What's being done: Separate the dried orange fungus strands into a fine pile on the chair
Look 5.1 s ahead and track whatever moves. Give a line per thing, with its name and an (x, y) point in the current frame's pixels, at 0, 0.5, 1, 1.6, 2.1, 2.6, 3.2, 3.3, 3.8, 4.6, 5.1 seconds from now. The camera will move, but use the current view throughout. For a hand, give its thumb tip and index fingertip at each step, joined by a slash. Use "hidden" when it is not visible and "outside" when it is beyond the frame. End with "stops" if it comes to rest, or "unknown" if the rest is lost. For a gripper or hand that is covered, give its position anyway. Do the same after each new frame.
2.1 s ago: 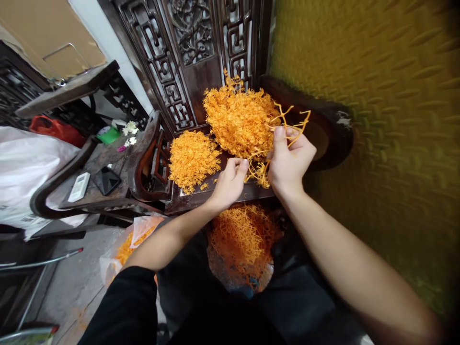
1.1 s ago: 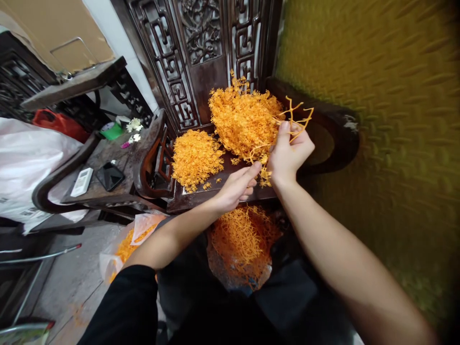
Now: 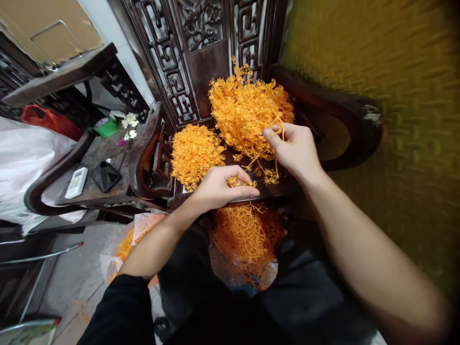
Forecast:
orange branched fungus sprig: (277, 142) (284, 152) (265, 210) hidden hidden hidden hidden hidden hidden hidden hidden
orange branched fungus sprig: hidden hidden hidden (265, 167) (314, 165) (339, 143) (258, 178) (260, 178) (297, 149) (260, 180) (264, 179)
left hand: (261, 194)/(251, 188) (196, 143)/(198, 138) (193, 143)/(191, 133) (255, 141)/(249, 133) unknown
right hand: (261, 128)/(271, 143) (272, 152)/(273, 159) (272, 229)/(265, 213) (262, 158)/(259, 161) (314, 168)/(305, 171) (340, 146)/(328, 150) (265, 177)/(259, 166) (262, 168)/(258, 166) (315, 121)/(318, 131) (257, 157)/(263, 173) (266, 157)/(269, 167)

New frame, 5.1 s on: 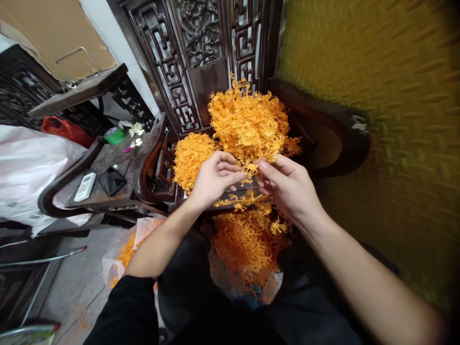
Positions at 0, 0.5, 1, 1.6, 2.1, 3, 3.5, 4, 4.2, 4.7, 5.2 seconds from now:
orange branched fungus sprig: (255, 184) (250, 180) (273, 174) (252, 181) (269, 181) (266, 199) (263, 201) (269, 213) (261, 206) (275, 213) (285, 231)
left hand: (253, 177)/(238, 165) (254, 176)/(248, 168) (258, 184)/(244, 181) (244, 159)/(234, 171) (237, 161)/(244, 168) (222, 143)/(215, 149) (231, 143)/(223, 164) (262, 192)/(241, 195) (251, 167)/(232, 183) (244, 168)/(236, 180) (225, 146)/(221, 158)
right hand: (255, 164)/(260, 173) (248, 171)/(250, 173) (274, 145)/(281, 158) (245, 168)/(252, 172) (265, 161)/(270, 172) (246, 194)/(252, 193) (247, 190)/(249, 199) (239, 202)/(255, 212) (236, 191)/(244, 203) (249, 201)/(257, 212) (256, 221)/(282, 221)

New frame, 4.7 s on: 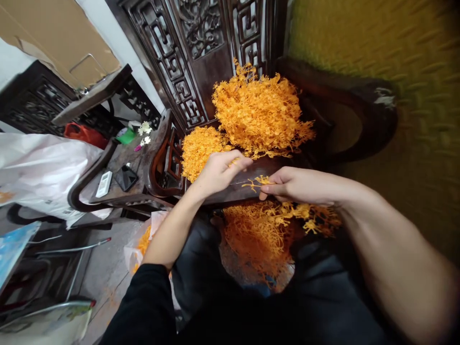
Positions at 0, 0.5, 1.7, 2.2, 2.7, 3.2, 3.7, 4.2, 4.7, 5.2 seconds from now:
orange branched fungus sprig: (282, 201) (292, 219) (274, 158) (259, 163) (254, 169) (269, 179) (264, 183) (263, 178) (267, 181) (264, 178)
left hand: (247, 158)/(240, 171) (228, 137)/(225, 149) (264, 159)/(260, 147) (244, 153)/(240, 160) (226, 160)/(228, 156) (243, 181)/(255, 148) (254, 171)/(248, 144) (222, 139)/(221, 139) (233, 149)/(237, 157) (253, 165)/(248, 169)
right hand: (254, 190)/(264, 202) (261, 210)/(289, 209) (299, 117)/(286, 137) (264, 148)/(268, 151) (253, 175)/(253, 173) (251, 160)/(261, 168) (250, 177)/(272, 189) (257, 175)/(261, 185) (265, 163)/(267, 172) (251, 173)/(258, 170)

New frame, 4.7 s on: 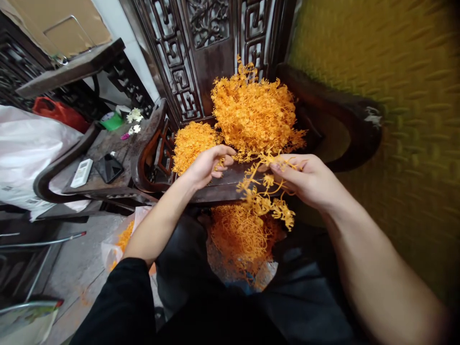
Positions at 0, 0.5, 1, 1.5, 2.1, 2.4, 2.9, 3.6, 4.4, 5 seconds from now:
orange branched fungus sprig: (266, 184) (261, 181) (278, 173) (277, 164) (277, 161) (297, 151) (276, 163) (289, 169) (285, 157) (273, 164)
left hand: (232, 148)/(235, 157) (252, 167)/(246, 170) (252, 156)/(244, 166) (268, 187)/(258, 178) (261, 169)/(256, 176) (256, 172)/(250, 180) (254, 159)/(253, 164) (241, 165)/(261, 155) (247, 154)/(249, 161) (267, 164)/(269, 154)
right hand: (266, 166)/(265, 175) (250, 174)/(256, 172) (284, 152)/(286, 152) (271, 150)/(269, 150) (270, 144)/(277, 152) (305, 130)/(313, 133) (276, 144)/(283, 150) (297, 142)/(293, 144) (285, 144)/(288, 146) (259, 158)/(266, 163)

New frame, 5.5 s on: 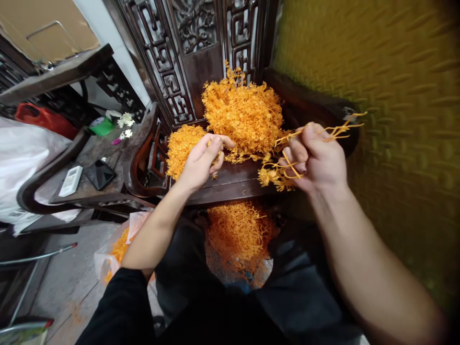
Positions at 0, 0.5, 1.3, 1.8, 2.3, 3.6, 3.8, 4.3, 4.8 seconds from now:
orange branched fungus sprig: (293, 155) (272, 162) (274, 158) (279, 152) (282, 159) (291, 154) (295, 152) (256, 166) (251, 177)
left hand: (222, 139)/(225, 151) (261, 187)/(250, 157) (235, 167)/(238, 171) (212, 136)/(225, 144) (195, 135)/(197, 139) (211, 141)/(208, 149) (222, 155)/(220, 157) (236, 155)/(232, 150) (204, 131)/(206, 130)
right hand: (306, 123)/(313, 143) (284, 129)/(279, 144) (289, 120)/(289, 141) (299, 112)/(299, 133) (300, 118)/(303, 132) (314, 125)/(317, 132) (338, 115)/(330, 121) (246, 167)/(246, 166) (234, 170)/(248, 176)

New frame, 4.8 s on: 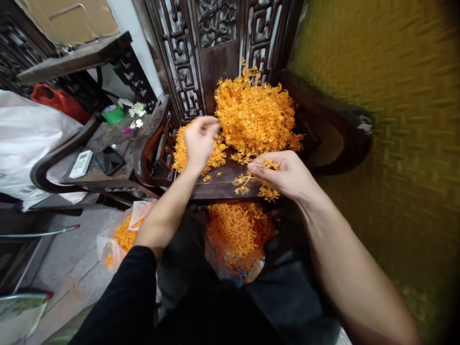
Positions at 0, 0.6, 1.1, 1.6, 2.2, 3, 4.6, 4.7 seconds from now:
orange branched fungus sprig: (260, 174) (270, 164) (273, 183) (279, 175) (255, 156) (241, 163) (217, 278) (218, 294)
left hand: (217, 126)/(219, 125) (266, 172)/(249, 183) (196, 141)/(199, 143) (205, 131)/(203, 122) (263, 158)/(261, 154) (255, 151)/(243, 148) (225, 295)/(217, 280) (226, 313)/(217, 297)
right hand: (245, 166)/(257, 173) (259, 143)/(269, 158) (251, 182)/(266, 187) (271, 150)/(269, 168) (233, 216)/(227, 214) (259, 159)/(264, 161) (245, 286)/(241, 274) (243, 300)/(243, 293)

